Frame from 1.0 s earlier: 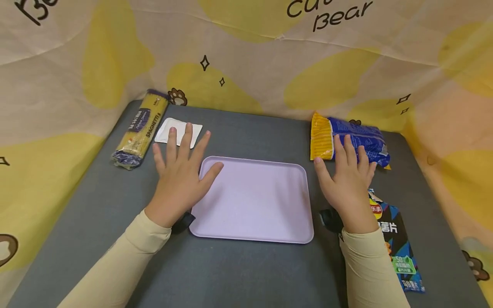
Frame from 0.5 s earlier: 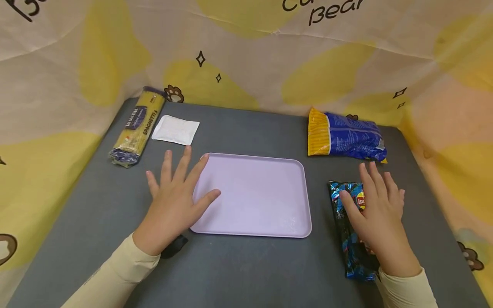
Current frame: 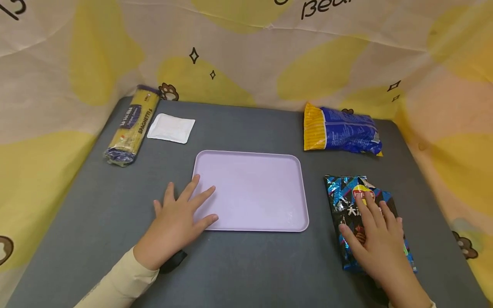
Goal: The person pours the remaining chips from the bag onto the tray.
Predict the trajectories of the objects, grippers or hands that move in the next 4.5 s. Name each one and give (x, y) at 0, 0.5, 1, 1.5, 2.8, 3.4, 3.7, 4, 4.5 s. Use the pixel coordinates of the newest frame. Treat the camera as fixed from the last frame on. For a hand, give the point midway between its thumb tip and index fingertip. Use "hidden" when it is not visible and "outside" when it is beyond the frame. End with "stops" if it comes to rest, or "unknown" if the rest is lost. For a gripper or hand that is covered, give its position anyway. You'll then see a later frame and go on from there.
blue and black Lay's chip bag: (362, 218) (362, 218) (362, 218) (371, 224) (378, 211) (375, 202) (349, 176) (319, 164) (275, 145)
left hand: (212, 203) (212, 214) (210, 211) stops
right hand: (346, 210) (335, 236) (336, 247) (342, 240) (398, 233) (418, 230) (397, 203) (369, 177) (325, 148)

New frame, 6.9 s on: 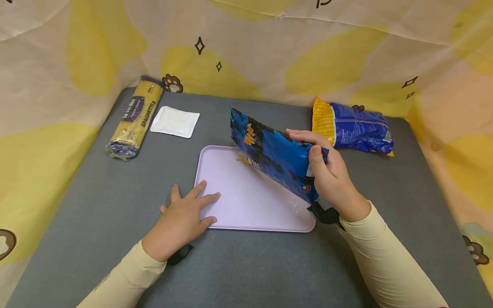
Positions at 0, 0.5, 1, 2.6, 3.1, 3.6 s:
blue and black Lay's chip bag: (276, 155) (282, 148) (282, 155) hidden (283, 170) (298, 161)
pile of yellow chips: (243, 158) (245, 176) stops

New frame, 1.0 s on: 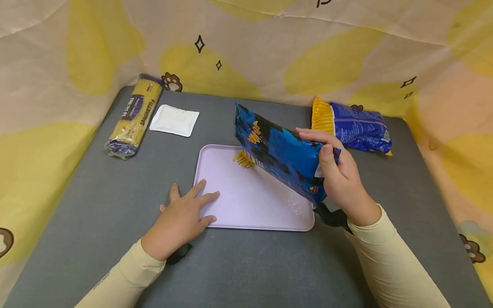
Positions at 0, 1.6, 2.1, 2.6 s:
blue and black Lay's chip bag: (282, 154) hidden (283, 169) (298, 160)

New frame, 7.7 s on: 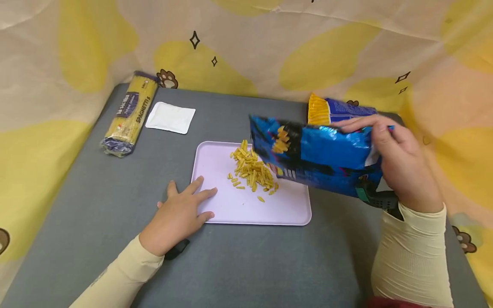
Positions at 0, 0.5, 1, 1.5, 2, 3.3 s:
blue and black Lay's chip bag: hidden (311, 164) (311, 169) (363, 184) (402, 180) hidden

